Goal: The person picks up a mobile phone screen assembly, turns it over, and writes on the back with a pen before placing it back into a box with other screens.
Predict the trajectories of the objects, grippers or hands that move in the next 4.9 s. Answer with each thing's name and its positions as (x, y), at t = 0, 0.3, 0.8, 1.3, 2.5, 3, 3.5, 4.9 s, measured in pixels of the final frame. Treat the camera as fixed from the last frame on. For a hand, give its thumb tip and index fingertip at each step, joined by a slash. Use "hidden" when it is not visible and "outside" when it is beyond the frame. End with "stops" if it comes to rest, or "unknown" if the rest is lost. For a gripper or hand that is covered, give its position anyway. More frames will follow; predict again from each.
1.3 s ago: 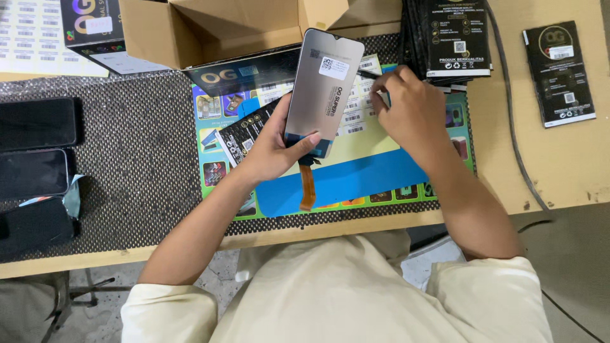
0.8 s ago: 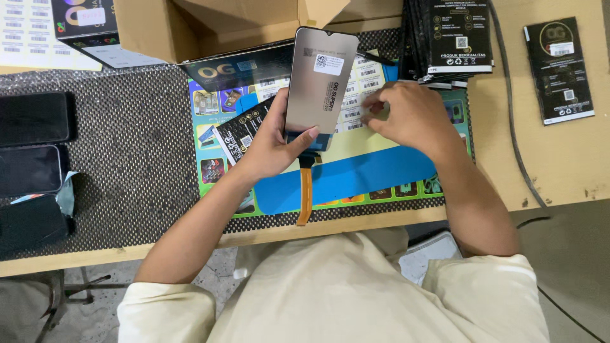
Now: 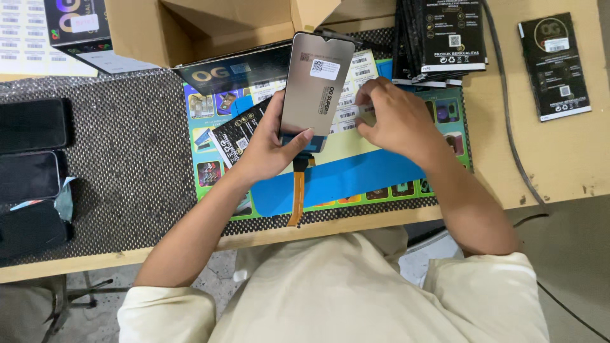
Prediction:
phone screen assembly with orange flex cable: (315, 93) (316, 94) (323, 102) (331, 109) (299, 137) (307, 128) (310, 128) (309, 122)
silver and black pen: (343, 38) (343, 38) (343, 38) (343, 38) (343, 38) (344, 78) (373, 50) (273, 99)
small white barcode sticker: hidden hidden (341, 105) (330, 107) (295, 129) (310, 119) (306, 118) (305, 117)
left hand: (310, 135)/(309, 96) (310, 135)/(309, 95) (315, 139)/(315, 105) (319, 143)/(324, 119) (311, 132)/(303, 95) (291, 110)/(305, 98) (304, 119)/(304, 113) (311, 126)/(305, 111)
right hand: (358, 125)/(361, 103) (350, 133)/(358, 114) (352, 106)/(357, 105) (340, 108)/(362, 110) (369, 80)/(373, 37) (372, 74)/(374, 68) (384, 77)/(389, 67) (319, 97)/(335, 112)

